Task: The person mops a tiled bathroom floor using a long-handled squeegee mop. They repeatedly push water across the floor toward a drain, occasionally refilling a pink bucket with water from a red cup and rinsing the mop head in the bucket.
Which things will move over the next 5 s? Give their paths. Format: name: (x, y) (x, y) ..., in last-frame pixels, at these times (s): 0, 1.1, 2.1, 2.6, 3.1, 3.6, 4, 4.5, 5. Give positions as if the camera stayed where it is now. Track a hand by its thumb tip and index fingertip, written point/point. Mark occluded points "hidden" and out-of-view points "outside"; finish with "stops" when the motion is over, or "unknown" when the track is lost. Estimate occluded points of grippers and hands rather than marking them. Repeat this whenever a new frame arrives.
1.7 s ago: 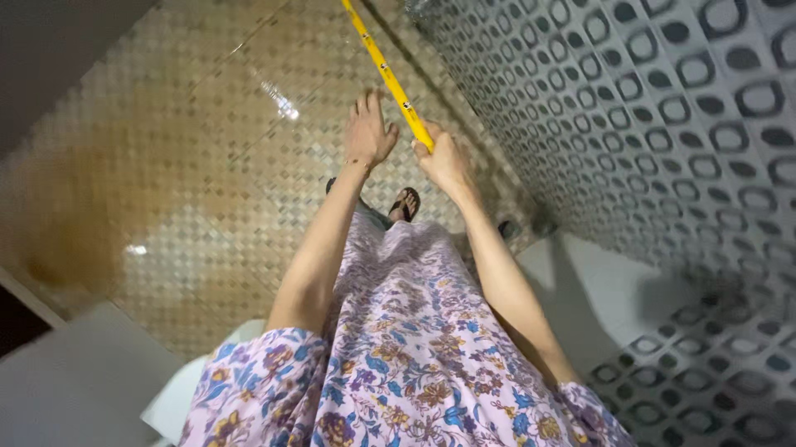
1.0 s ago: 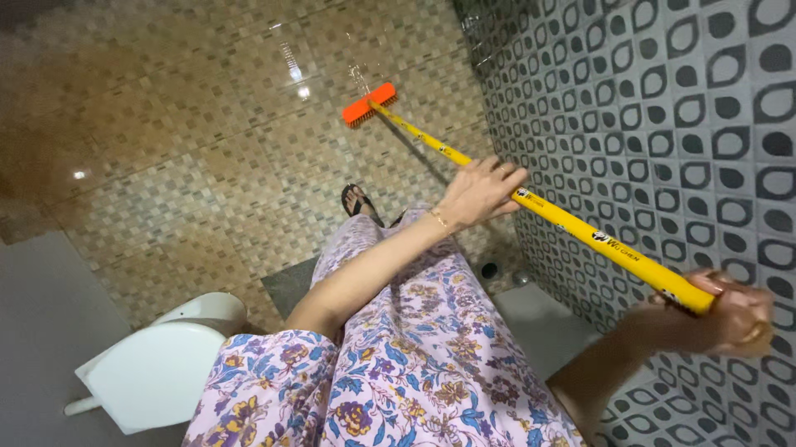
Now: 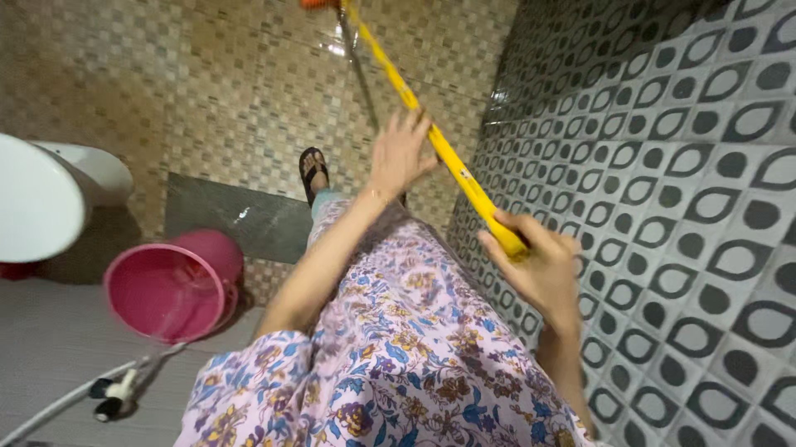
yellow-handled mop with orange head: (410, 102) (149, 1) outside outside outside outside outside outside outside
left hand: (433, 162)/(427, 116) (233, 108)/(200, 78) outside outside outside outside outside outside outside
right hand: (488, 238)/(502, 218) (242, 72)/(253, 57) outside outside outside outside outside outside outside

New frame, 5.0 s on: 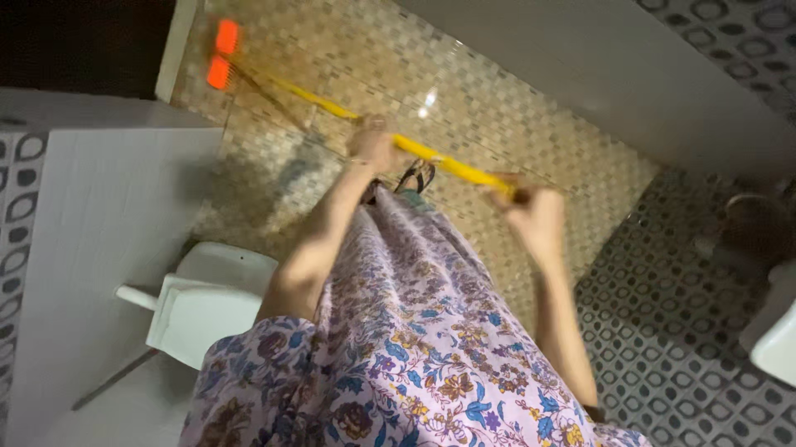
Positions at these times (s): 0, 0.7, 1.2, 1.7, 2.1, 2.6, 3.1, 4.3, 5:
yellow-handled mop with orange head: (361, 119) (493, 151) (387, 128) (509, 289) (404, 150) (444, 325) (502, 269) (513, 350) outside
left hand: (405, 154)/(386, 122) (489, 175)/(499, 163) (399, 166)/(396, 148) (491, 295)/(509, 290) (385, 151)/(388, 148) (422, 320)/(424, 314) (472, 255)/(478, 248) (477, 323)/(506, 316) outside
right hand: (490, 194)/(494, 179) (663, 231)/(653, 231) (486, 245)/(487, 237) outside (484, 239)/(477, 239) outside (477, 394)/(473, 392) (488, 441)/(492, 439) unknown

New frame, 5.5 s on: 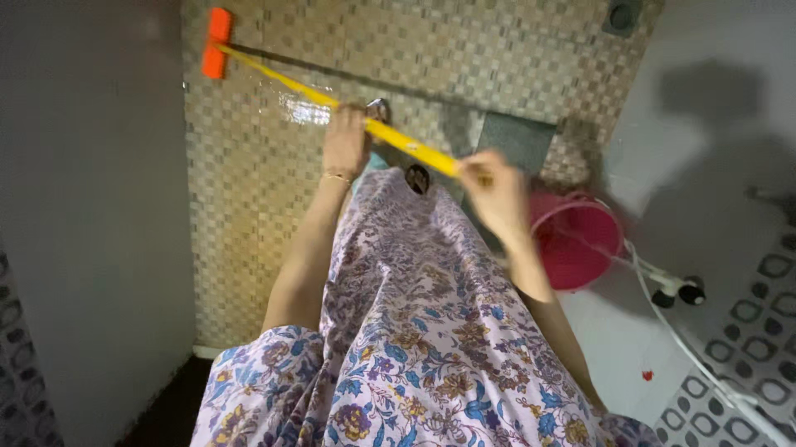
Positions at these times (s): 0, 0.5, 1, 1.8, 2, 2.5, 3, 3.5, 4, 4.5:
yellow-handled mop with orange head: (348, 114) (492, 78) (528, 1) outside outside outside outside outside outside outside
left hand: (365, 132)/(361, 108) (487, 113)/(489, 94) (497, 29)/(504, 10) outside outside outside outside outside outside outside
right hand: (462, 172)/(464, 167) (708, 122)/(702, 117) outside/(789, 23) outside unknown

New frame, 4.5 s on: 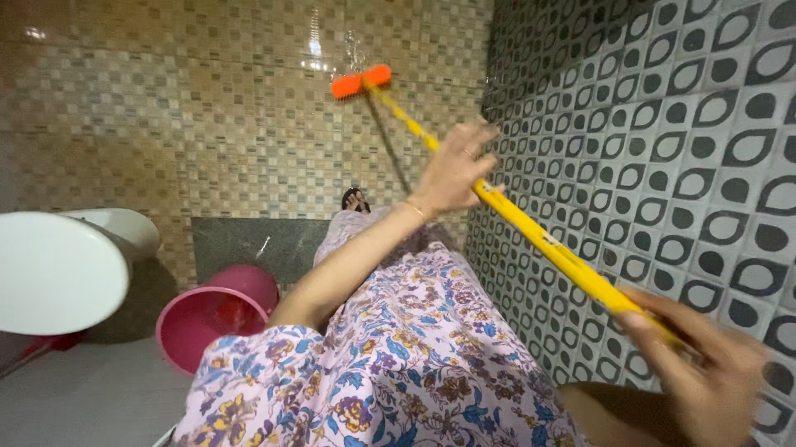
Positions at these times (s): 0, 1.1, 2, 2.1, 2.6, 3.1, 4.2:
yellow-handled mop with orange head: (485, 192) outside outside outside outside outside outside
left hand: (492, 184)/(485, 159) (315, 34)/(276, 1) outside outside (63, 19)/outside outside outside
right hand: (623, 306)/(623, 288) (379, 14)/outside outside outside outside outside outside

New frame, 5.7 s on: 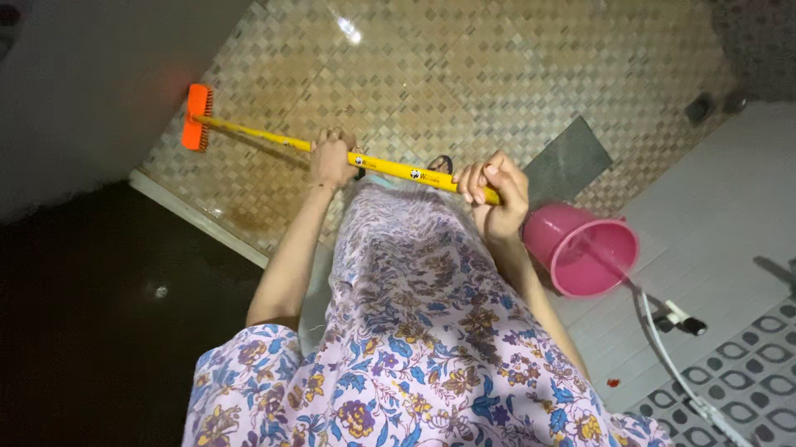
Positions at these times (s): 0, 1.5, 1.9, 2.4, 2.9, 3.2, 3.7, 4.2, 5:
yellow-handled mop with orange head: (342, 156) (564, 175) (612, 163) (607, 91) (712, 148) outside outside outside outside
left hand: (362, 161)/(355, 151) (553, 175)/(556, 171) (589, 177)/(578, 164) (560, 112)/(567, 104) (692, 145)/(707, 132) (620, 21)/(617, 6) (743, 133)/(742, 129) outside outside
right hand: (498, 166)/(490, 179) (683, 267)/(675, 279) (781, 288)/(755, 274) (760, 172)/(755, 172) unknown

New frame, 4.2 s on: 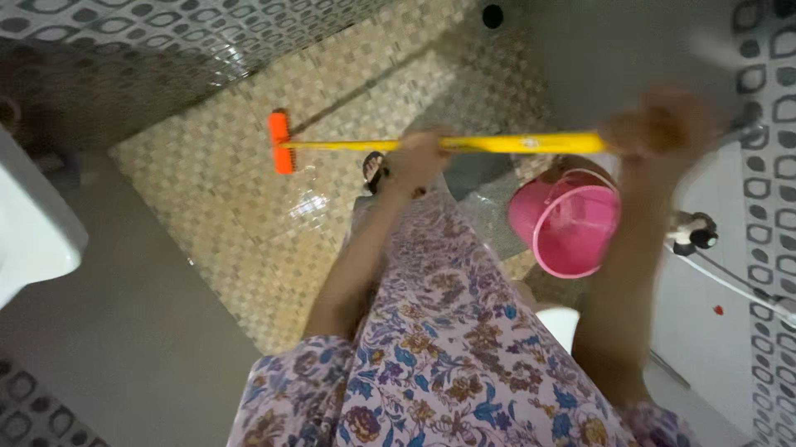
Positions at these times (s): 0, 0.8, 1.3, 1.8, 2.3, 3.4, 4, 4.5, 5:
yellow-handled mop with orange head: (454, 144) (438, 78) outside (358, 115) (394, 109) (293, 305) (307, 299) (100, 328) (121, 370)
left hand: (452, 157)/(452, 140) (481, 77)/(471, 59) outside (386, 98)/(362, 103) (446, 82)/(439, 82) (318, 274)/(312, 280) (333, 263)/(332, 271) (136, 255)/(143, 270) (192, 276)/(182, 275)
right hand: (670, 118)/(644, 134) (589, 11)/outside outside (450, 18)/(448, 35) outside (289, 293)/(292, 280) (221, 311)/(224, 308) outside outside

